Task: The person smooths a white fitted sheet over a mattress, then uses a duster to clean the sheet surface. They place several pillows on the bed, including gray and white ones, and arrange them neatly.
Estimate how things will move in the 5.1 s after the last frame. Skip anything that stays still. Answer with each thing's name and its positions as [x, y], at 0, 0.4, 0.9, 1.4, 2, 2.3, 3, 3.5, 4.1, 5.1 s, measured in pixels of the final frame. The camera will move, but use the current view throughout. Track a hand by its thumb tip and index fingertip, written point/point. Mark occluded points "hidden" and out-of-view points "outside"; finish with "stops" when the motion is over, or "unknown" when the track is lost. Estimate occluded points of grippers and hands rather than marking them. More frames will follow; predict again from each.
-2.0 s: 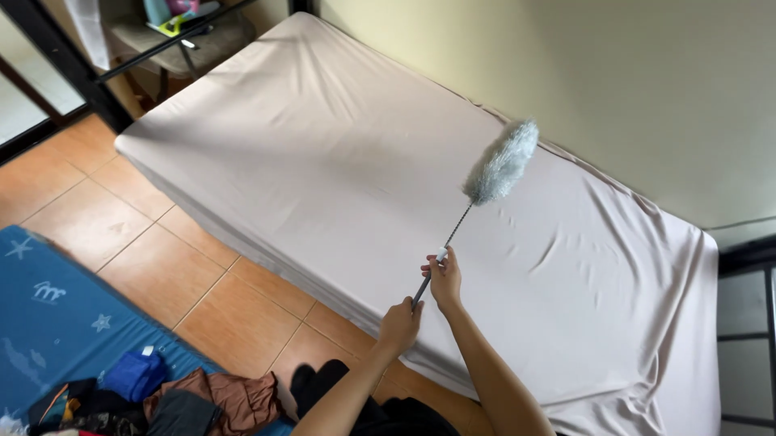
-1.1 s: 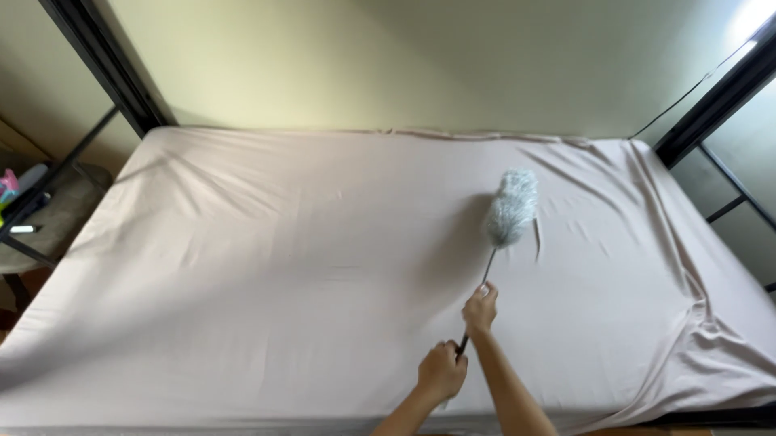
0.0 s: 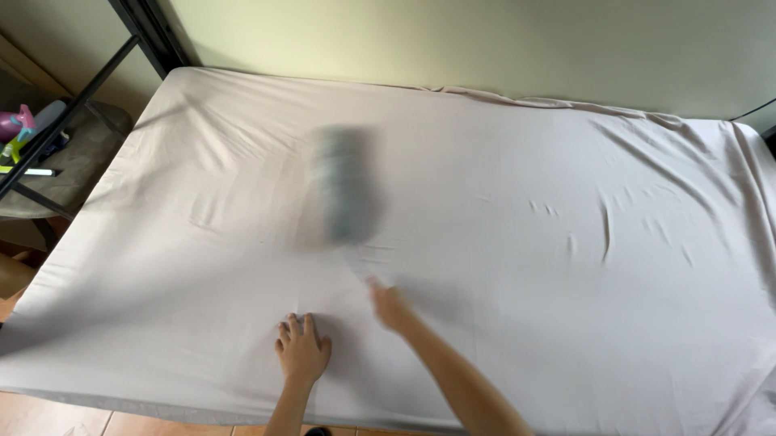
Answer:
gray fluffy duster with long handle: [346, 208] [434, 153] [200, 349] [444, 140] [327, 155] [314, 180] [296, 188] [328, 139] [263, 175] [262, 260]
left hand: [323, 339]/[305, 315] [319, 339]/[307, 319] [297, 324]/[275, 309] [313, 311]/[290, 289] [296, 314]/[267, 297] [292, 316]/[275, 301] [282, 322]/[270, 307] [284, 323]/[262, 303] [285, 324]/[264, 304] [296, 329]/[273, 309]
right hand: [373, 292]/[372, 280] [458, 241]/[459, 229] [339, 338]/[326, 331] [426, 212]/[429, 206] [390, 228]/[387, 215] [343, 248]/[343, 242] [358, 244]/[351, 236] [375, 213]/[374, 202] [364, 222]/[352, 209] [350, 291]/[337, 281]

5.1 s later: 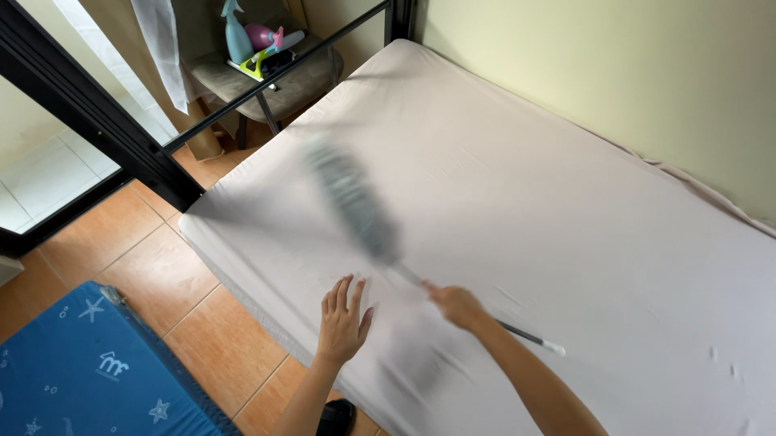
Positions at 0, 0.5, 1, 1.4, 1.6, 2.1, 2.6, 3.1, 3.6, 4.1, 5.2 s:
gray fluffy duster with long handle: [366, 224] [481, 163] [379, 178] [288, 273] [328, 205] [255, 311] [265, 280] [609, 243] [643, 206] outside outside
left hand: [372, 307]/[361, 278] [369, 311]/[355, 281] [353, 315]/[334, 291] [352, 316]/[333, 290] [351, 317]/[333, 291] [322, 321]/[293, 299] [323, 326]/[289, 301] [414, 308]/[397, 276] [515, 318]/[515, 284] [527, 335]/[514, 289] [666, 378]/[663, 348]
right hand: [431, 294]/[423, 278] [471, 245]/[474, 233] [464, 268]/[458, 249] [399, 303]/[388, 289] [436, 270]/[428, 256] [403, 308]/[389, 296] [383, 327]/[369, 311] [619, 352]/[622, 337] [617, 330]/[632, 316] outside outside

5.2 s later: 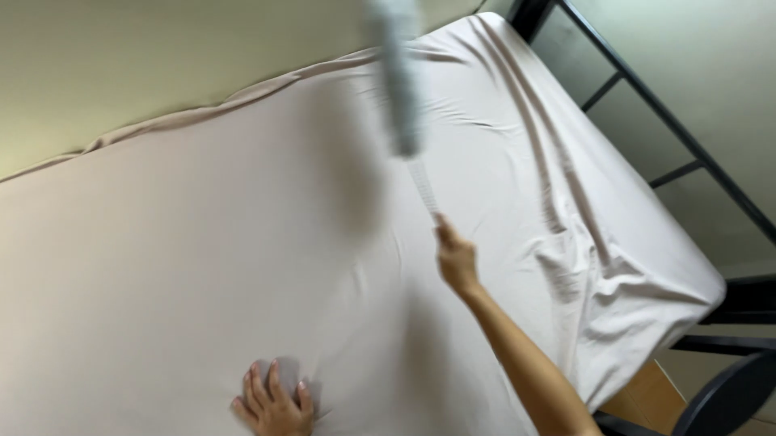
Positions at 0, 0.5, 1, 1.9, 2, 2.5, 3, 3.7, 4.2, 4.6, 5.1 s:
gray fluffy duster with long handle: [401, 109] [515, 99] [533, 95] [423, 80] [335, 124] [535, 170] [566, 250] [658, 338] [542, 288] [351, 269] [592, 255]
left hand: [301, 377]/[274, 359] [298, 375]/[272, 361] [302, 376]/[276, 360] [300, 370]/[274, 354] [301, 369]/[274, 353] [306, 379]/[278, 360] [290, 387]/[264, 366] [295, 389]/[276, 362] [337, 372]/[319, 344] [346, 365]/[330, 337] [347, 361]/[332, 335]
right hand: [440, 229]/[439, 214] [503, 183]/[506, 176] [531, 177]/[532, 173] [440, 212]/[443, 187] [420, 242]/[415, 218] [499, 301]/[508, 278] [527, 352]/[534, 337] [543, 384]/[559, 371] [513, 395]/[519, 379] [432, 416]/[438, 399] [482, 363]/[496, 345]

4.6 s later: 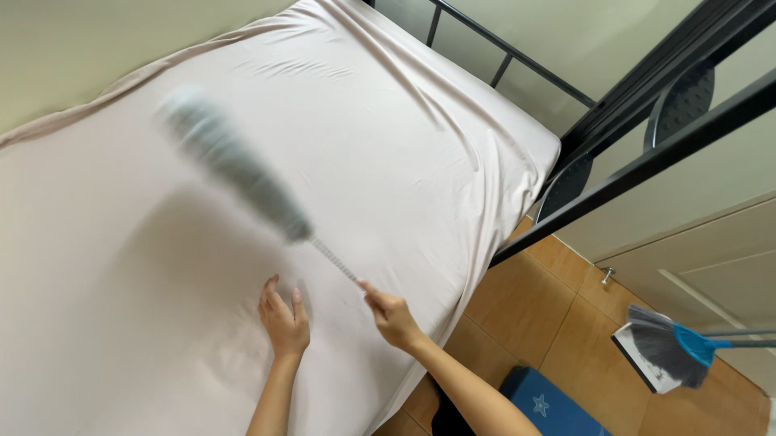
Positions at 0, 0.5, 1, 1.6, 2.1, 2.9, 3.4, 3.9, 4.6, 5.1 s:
gray fluffy duster with long handle: [261, 194] [464, 136] [529, 185] [533, 200] [309, 206] [407, 179] [68, 378] [394, 93] [206, 137] outside
left hand: [297, 293]/[276, 277] [297, 291]/[278, 276] [306, 289]/[292, 270] [291, 298]/[276, 279] [281, 299]/[262, 280] [250, 306]/[235, 295] [167, 349]/[145, 342] [193, 411]/[156, 423] [228, 393]/[164, 415] outside
right hand: [375, 295]/[373, 278] [417, 258]/[425, 242] [483, 277]/[488, 265] [462, 268]/[470, 260] [402, 285]/[396, 269] [445, 261]/[444, 252] [270, 334]/[244, 327] [396, 172]/[400, 161] [289, 189]/[281, 188] [115, 311]/[101, 303]

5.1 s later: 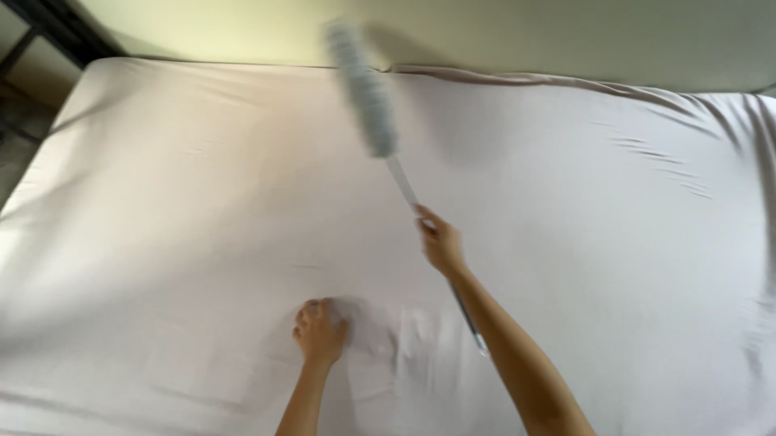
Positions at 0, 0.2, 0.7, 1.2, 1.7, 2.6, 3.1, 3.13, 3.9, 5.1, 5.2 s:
gray fluffy duster with long handle: [372, 117] [313, 136] [709, 229] [400, 135] [540, 126] [633, 153] [704, 230] [726, 238] [580, 212] outside outside
left hand: [350, 325]/[328, 303] [319, 345]/[305, 319] [345, 332]/[329, 307] [378, 322]/[369, 296] [377, 318]/[364, 293] [387, 352]/[365, 295] [382, 350]/[361, 294] [384, 350]/[362, 294] outside/[257, 429] outside outside
right hand: [419, 220]/[418, 207] [384, 207]/[375, 197] [611, 263]/[620, 255] [443, 217]/[436, 212] [498, 248]/[496, 236] [544, 262]/[549, 248] [629, 312]/[630, 307] [635, 311]/[636, 306] [536, 286]/[539, 281] outside outside

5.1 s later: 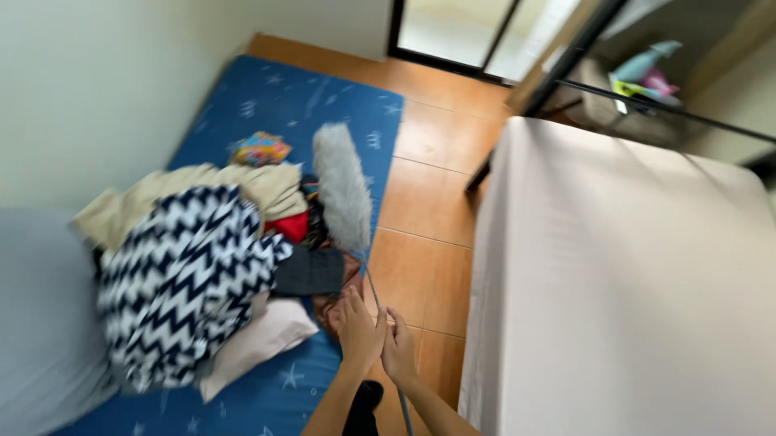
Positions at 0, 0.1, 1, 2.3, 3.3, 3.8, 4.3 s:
gray fluffy duster with long handle: [347, 208] [312, 195] outside outside outside outside hidden
gray pillow: [42, 315] [42, 315] [42, 315] [42, 315] outside outside outside
left hand: [381, 308]/[350, 286] [361, 309]/[342, 296] outside outside outside outside outside
right hand: [384, 326]/[382, 314] [366, 315]/[360, 307] [30, 319]/[30, 300] outside outside outside [22, 123]/[40, 160]

